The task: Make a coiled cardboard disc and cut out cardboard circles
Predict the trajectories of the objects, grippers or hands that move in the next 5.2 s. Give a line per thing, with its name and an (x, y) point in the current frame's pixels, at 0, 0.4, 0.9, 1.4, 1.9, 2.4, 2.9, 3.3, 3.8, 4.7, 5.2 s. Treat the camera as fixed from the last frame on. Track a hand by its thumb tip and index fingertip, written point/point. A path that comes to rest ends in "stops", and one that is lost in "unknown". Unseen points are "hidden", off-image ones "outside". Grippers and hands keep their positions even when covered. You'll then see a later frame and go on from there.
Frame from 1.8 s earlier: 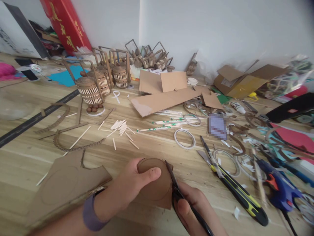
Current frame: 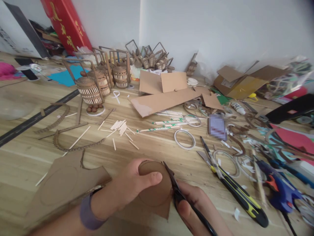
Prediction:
round brown cardboard piece: (155, 186) (156, 188) (156, 189) (156, 190) (154, 179) (155, 181) (155, 182) (155, 182) (155, 183) (155, 185) (156, 186)
left hand: (163, 174)/(159, 164) (166, 179)/(165, 173) (166, 180)/(164, 171) (166, 180)/(163, 169) (162, 169)/(158, 163) (162, 171)/(157, 165) (163, 172)/(156, 166) (162, 171)/(155, 165) (163, 173)/(155, 165) (163, 174)/(156, 165) (165, 178)/(161, 168)
right hand: (181, 205)/(166, 207) (188, 210)/(167, 208) (184, 207)/(171, 210) (186, 208)/(176, 212) (181, 203)/(168, 206) (189, 203)/(167, 210) (186, 201)/(160, 201) (184, 203)/(162, 195) (194, 202)/(177, 215) (188, 200)/(174, 214) (197, 207)/(176, 217)

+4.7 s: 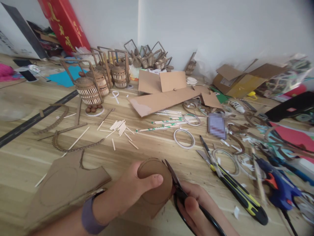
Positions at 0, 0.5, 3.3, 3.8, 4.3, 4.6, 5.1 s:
left hand: (162, 174)/(155, 164) (164, 177)/(160, 168) (165, 179)/(165, 180) (165, 178)/(163, 182) (164, 178)/(164, 180) (163, 178)/(163, 181) (167, 177)/(166, 169)
right hand: (187, 199)/(174, 213) (195, 205)/(176, 216) unknown

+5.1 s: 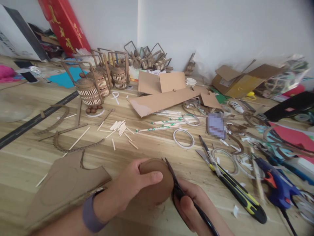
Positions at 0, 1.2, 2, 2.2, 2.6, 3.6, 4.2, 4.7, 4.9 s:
left hand: (166, 176)/(165, 169) (163, 173)/(156, 166) (164, 175)/(159, 168) (165, 175)/(162, 168) (165, 176)/(160, 167) (165, 177)/(163, 170) (166, 177)/(165, 170) (166, 176)/(163, 169) (166, 176)/(165, 171)
right hand: (181, 197)/(167, 205) (184, 207)/(167, 206) (189, 215)/(163, 195) (189, 214)/(168, 207) (184, 215)/(170, 211) (180, 210)/(168, 209) (177, 208)/(168, 207) (177, 205)/(168, 206) (177, 206)/(168, 206)

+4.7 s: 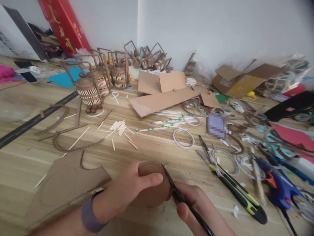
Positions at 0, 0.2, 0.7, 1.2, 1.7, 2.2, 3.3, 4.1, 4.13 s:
left hand: (165, 176)/(163, 169) (165, 176)/(165, 171) (166, 176)/(166, 171) (164, 172)/(161, 166) (164, 172)/(160, 166) (163, 168)/(159, 166) (164, 174)/(162, 169) (167, 177)/(167, 172) (167, 177)/(167, 172)
right hand: (177, 205)/(168, 206) (176, 206)/(168, 207) (178, 207)/(169, 207) (186, 208)/(169, 206) (180, 209)/(165, 207) (177, 204)/(165, 205) (179, 209)/(168, 209) (185, 219)/(178, 214) (186, 219)/(177, 214)

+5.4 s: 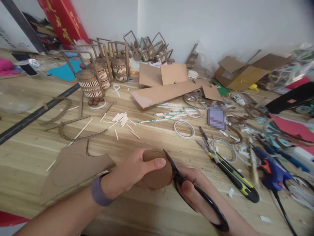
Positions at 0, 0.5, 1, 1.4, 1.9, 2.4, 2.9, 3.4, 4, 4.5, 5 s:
right hand: (185, 184)/(178, 194) (183, 181)/(172, 189) (184, 183)/(173, 190) (186, 186)/(179, 195) (183, 182)/(176, 194) (182, 182)/(183, 194) (181, 180)/(176, 192) (181, 180)/(180, 191) (181, 180)/(181, 191) (182, 182)/(179, 192) (181, 181)/(176, 192)

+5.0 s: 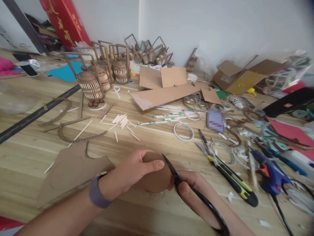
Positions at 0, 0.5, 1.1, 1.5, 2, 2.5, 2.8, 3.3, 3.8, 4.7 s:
round brown cardboard piece: (155, 172) (155, 172) (154, 173) (154, 172) (155, 175) (155, 175) (155, 175) (155, 174) (157, 157) (155, 161)
left hand: (168, 164)/(168, 165) (168, 163)/(170, 163) (168, 165)/(167, 166) (168, 165)/(167, 166) (169, 168)/(169, 167) (169, 167)/(169, 167) (169, 168)/(171, 170) (168, 166)/(168, 167) (164, 153)/(168, 162) (162, 156)/(164, 152)
right hand: (181, 184)/(176, 196) (179, 182)/(176, 196) (179, 185)/(178, 199) (179, 186)/(178, 198) (180, 189)/(177, 197) (178, 186)/(177, 199) (179, 186)/(177, 199) (178, 186)/(176, 197) (179, 174)/(166, 182) (182, 181)/(167, 187)

